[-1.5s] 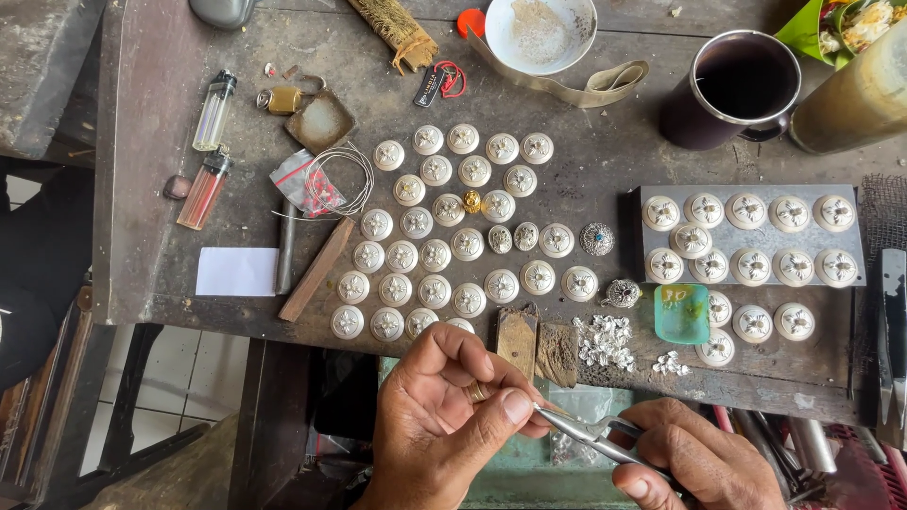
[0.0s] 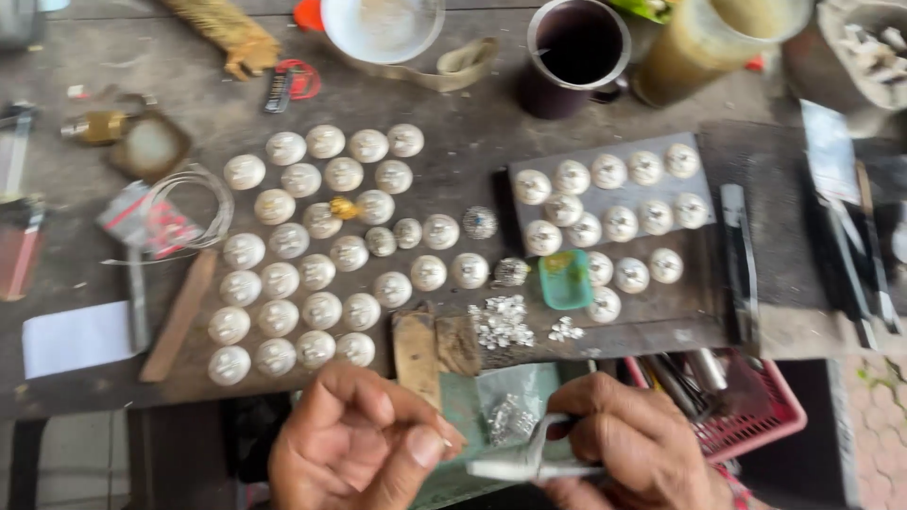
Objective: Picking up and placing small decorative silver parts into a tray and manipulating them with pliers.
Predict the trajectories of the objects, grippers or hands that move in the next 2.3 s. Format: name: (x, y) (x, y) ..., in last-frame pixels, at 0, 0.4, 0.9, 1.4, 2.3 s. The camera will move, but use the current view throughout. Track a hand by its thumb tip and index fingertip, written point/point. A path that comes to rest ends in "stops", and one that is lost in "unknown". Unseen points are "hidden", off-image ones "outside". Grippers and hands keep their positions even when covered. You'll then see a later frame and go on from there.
metal pliers: (531, 465) (543, 493) (596, 345) (528, 357) hidden
left hand: (438, 428)/(392, 423) (504, 448)/(471, 445) (504, 446)/(478, 441) (507, 453)/(484, 449) (495, 464)/(459, 440)
right hand: (555, 492)/(578, 461) (532, 475)/(556, 492) (598, 340)/(631, 381) (540, 359)/(579, 385) (500, 467)/(511, 488)

